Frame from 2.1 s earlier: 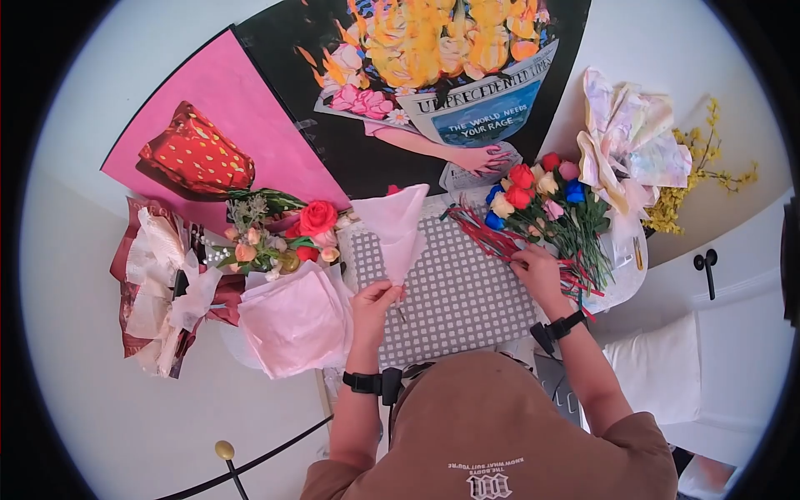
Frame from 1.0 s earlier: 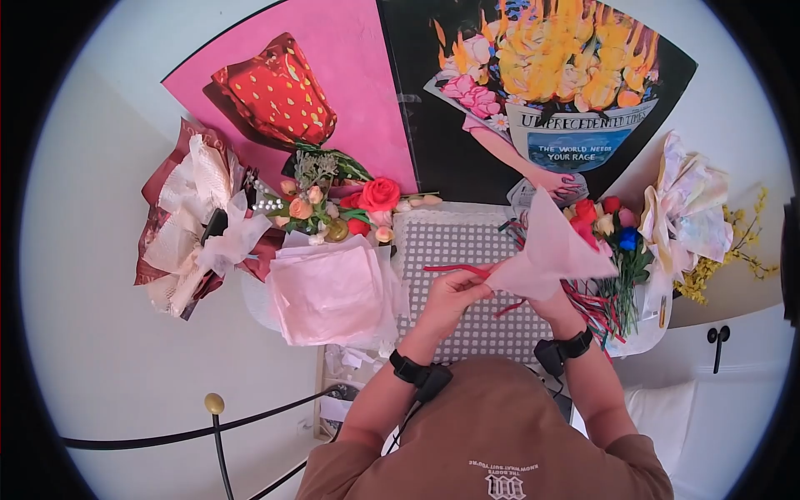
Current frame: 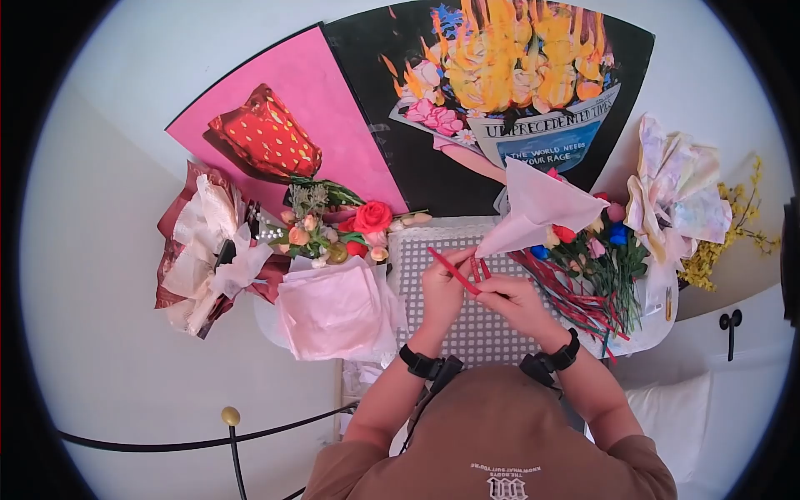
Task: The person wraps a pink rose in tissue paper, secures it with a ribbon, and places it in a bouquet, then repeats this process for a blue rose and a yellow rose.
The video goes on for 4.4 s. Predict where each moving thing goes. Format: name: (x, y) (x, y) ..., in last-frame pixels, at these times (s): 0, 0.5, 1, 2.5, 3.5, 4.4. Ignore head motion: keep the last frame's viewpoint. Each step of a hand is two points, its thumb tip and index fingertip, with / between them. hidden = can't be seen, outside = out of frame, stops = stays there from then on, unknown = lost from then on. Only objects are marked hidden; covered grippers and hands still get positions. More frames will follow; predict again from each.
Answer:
pink rose wrapped in pink tissue: (535, 210) (552, 226) (509, 198) (505, 195) (557, 226) (529, 190)
red ribbon: (470, 282) (470, 255) (458, 260) (470, 273) (492, 279) (483, 269)
left hand: (469, 261)/(473, 248) (464, 251)/(469, 240) (446, 259)/(449, 248) (467, 267)/(473, 262) (489, 273)/(494, 264) (476, 261)/(482, 251)
right hand: (480, 298)/(474, 294) (522, 277)/(508, 252) (477, 289)/(471, 268) (476, 292)/(486, 293) (501, 305)/(508, 301) (488, 289)/(498, 283)

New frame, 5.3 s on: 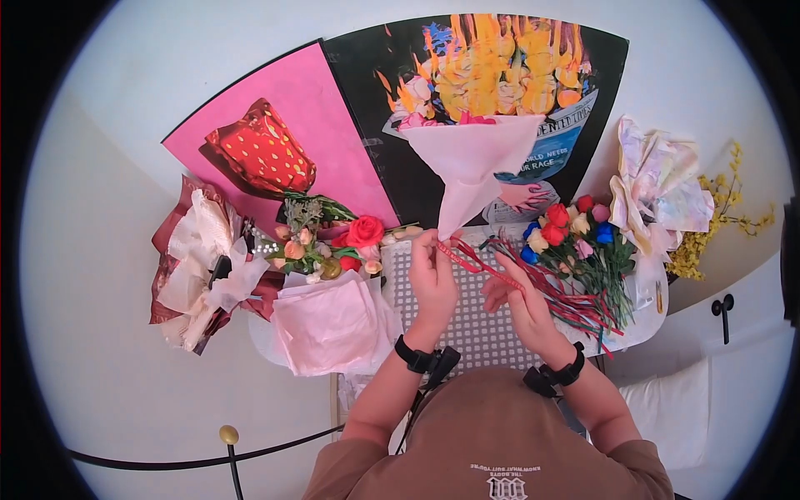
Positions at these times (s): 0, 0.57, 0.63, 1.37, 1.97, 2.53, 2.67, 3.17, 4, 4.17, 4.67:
pink rose wrapped in pink tissue: (468, 165) (439, 148) (443, 142) (461, 179) (482, 183) (511, 195) (483, 182) (455, 193) (529, 207) (529, 211) (541, 222)
red ribbon: (458, 250) (458, 257) (459, 258) (472, 277) (466, 270) (473, 273) (469, 273) (465, 283) (470, 269) (468, 269) (474, 275)
left hand: (442, 244)/(442, 233) (451, 233)/(452, 228) (453, 233)/(456, 228) (456, 268)/(466, 246) (459, 268)/(465, 257) (470, 267)/(473, 261) (467, 266)/(475, 259) (451, 284)/(465, 275) (464, 270)/(467, 257) (463, 271)/(464, 256) (469, 274)/(470, 259)
right hand: (505, 293)/(495, 265) (509, 337)/(491, 299) (519, 320)/(504, 285) (503, 255)/(497, 251) (472, 285)/(471, 287) (482, 302)/(484, 309) (505, 279)/(498, 267) (499, 271)/(496, 271) (477, 281)/(475, 285) (478, 288)/(476, 297) (473, 296)/(478, 311)

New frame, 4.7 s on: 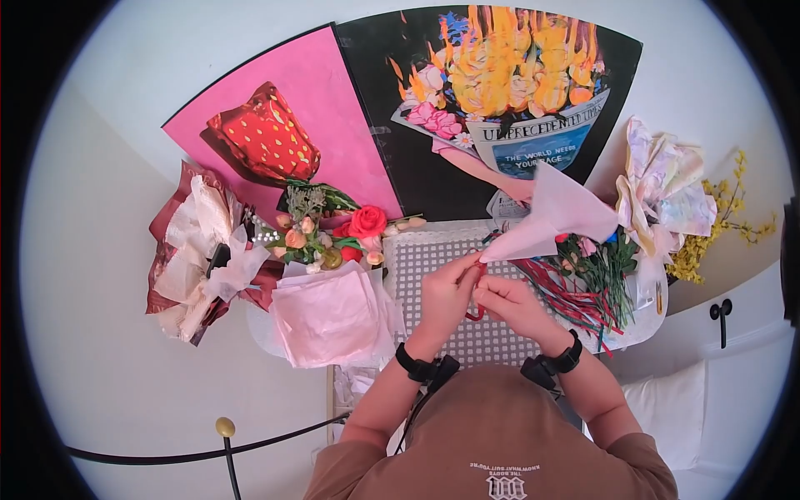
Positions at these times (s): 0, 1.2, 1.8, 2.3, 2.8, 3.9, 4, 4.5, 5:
pink rose wrapped in pink tissue: (550, 217) (543, 205) (539, 183) (600, 202) (675, 203) (682, 185) (684, 185) (685, 214) (685, 214)
red ribbon: (481, 269) (474, 264) (500, 255) (566, 257) (623, 242) (656, 209) (658, 209) (656, 219) (656, 219)
left hand: (476, 268)/(478, 253) (471, 262)/(473, 254) (476, 267)/(480, 264) outside outside outside outside (457, 395)/(446, 395) (421, 323)/(427, 322)
right hand: (481, 290)/(485, 306) (490, 266)/(484, 258) (513, 259)/(509, 250) (566, 256)/(562, 251) (626, 244)/(621, 238) (657, 198)/(657, 201) (662, 199)/(663, 203) (630, 254)/(627, 253) (596, 279)/(598, 268)

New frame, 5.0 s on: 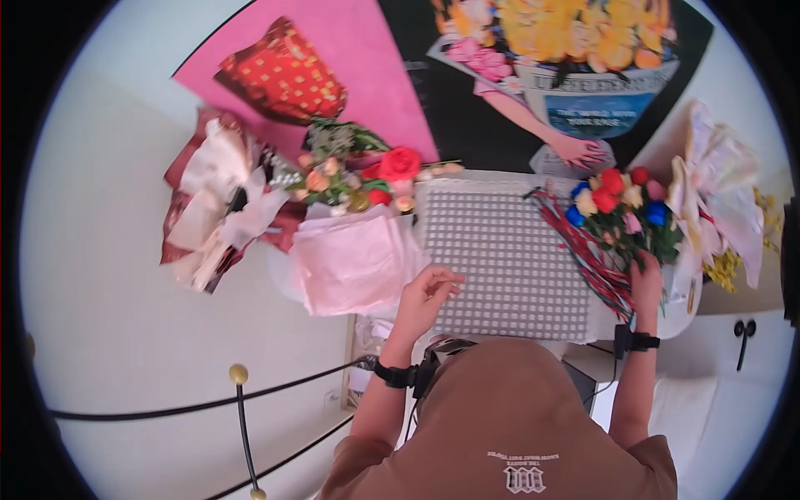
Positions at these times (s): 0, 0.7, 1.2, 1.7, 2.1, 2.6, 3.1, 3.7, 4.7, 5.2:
pink rose wrapped in pink tissue: (729, 222) (729, 222) (751, 234) (742, 226) (737, 181) (731, 178) (733, 188) stops
pink tissue paper sheet: (352, 260) (355, 259) (378, 255) (406, 251) (412, 254) (419, 262) (409, 266) (368, 260) (488, 256) (502, 272)
left hand: (448, 282)/(454, 281) (390, 288)/(376, 268) (372, 266)/(372, 274) (433, 278)/(433, 268) (440, 281)/(440, 271) (461, 301)/(458, 283) (384, 269)/(365, 255) (319, 261)/(309, 249) (423, 247)/(422, 240) (457, 274)/(456, 268)
right hand: (636, 262)/(640, 250) (657, 277)/(657, 273) (743, 262)/(746, 254) (717, 211)/(719, 211) (709, 193)/(709, 185) (705, 195)/(705, 181) (730, 223)/(732, 211) (657, 270)/(654, 264) (560, 265)/(548, 257) (544, 272)/(543, 266)

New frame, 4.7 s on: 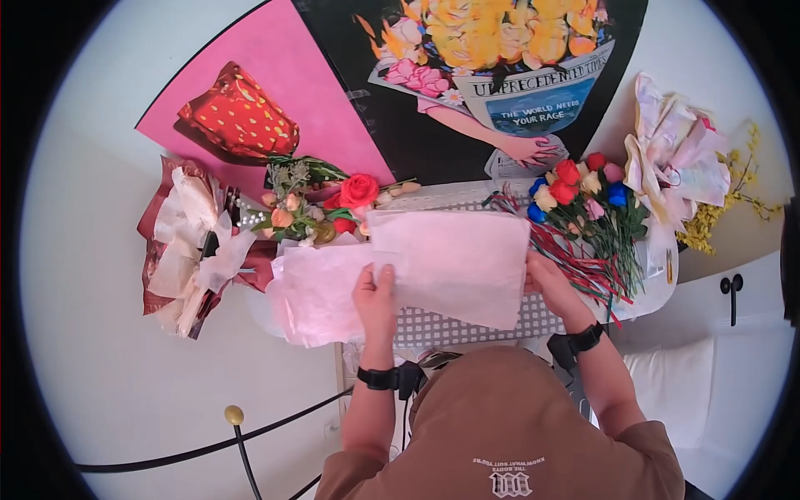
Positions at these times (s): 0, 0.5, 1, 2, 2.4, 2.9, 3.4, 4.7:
pink tissue paper sheet: (450, 266) (471, 280) (460, 277) (467, 274) (466, 278) (462, 274) (461, 271) (451, 269)
pair of red roses: (569, 189) (569, 189) (569, 189) (567, 189) (568, 189) (573, 180) (531, 203) (455, 228)
left hand: (388, 268)/(387, 261) (428, 289)/(426, 284) (396, 282)/(395, 278) (426, 291)/(413, 273) (431, 301)/(413, 280) (430, 292)/(421, 275) (429, 296)/(414, 280) (474, 267)/(477, 264)
right hand: (524, 263)/(512, 258) (512, 272)/(512, 267) (518, 285)/(517, 276) (611, 246)/(615, 237) (604, 243)/(606, 235) (612, 230)/(613, 223) (567, 271)/(568, 262) (486, 290)/(481, 289)

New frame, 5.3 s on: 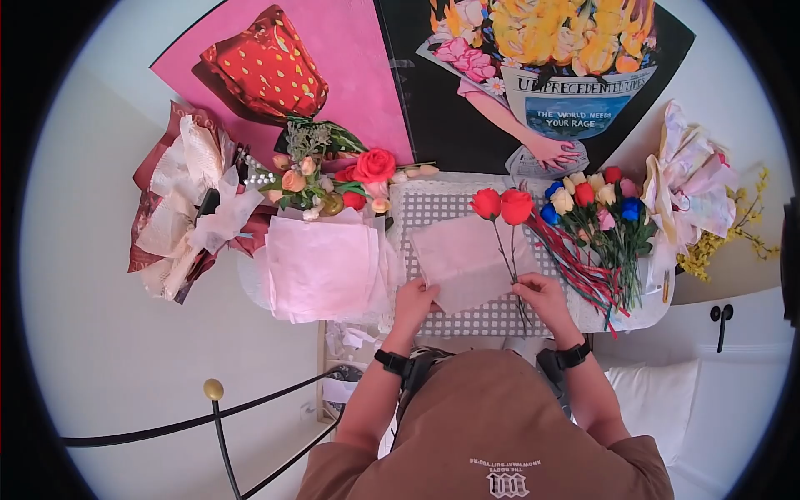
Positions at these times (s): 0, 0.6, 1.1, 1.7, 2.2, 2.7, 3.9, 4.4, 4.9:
pink tissue paper sheet: (472, 260) (481, 237) (481, 235) (483, 235) (484, 232) (486, 225) stops
pair of red roses: (504, 224) (448, 234) (428, 241) (443, 229) (429, 238) (431, 248) stops
left hand: (439, 288)/(438, 286) (460, 277)/(463, 277) (459, 275)/(462, 283) (461, 272)/(460, 283) (458, 283)/(468, 280) (467, 282)/(476, 279) (465, 276)/(463, 277) (464, 270)/(461, 271) (462, 265)/(460, 264)
right hand: (515, 290)/(514, 285) (482, 285)/(483, 276) (467, 286)/(467, 279) (472, 289)/(468, 277) (473, 290)/(466, 280) (483, 290)/(477, 276) (483, 288)/(484, 287) (485, 289)/(483, 283) (482, 295)/(478, 287)

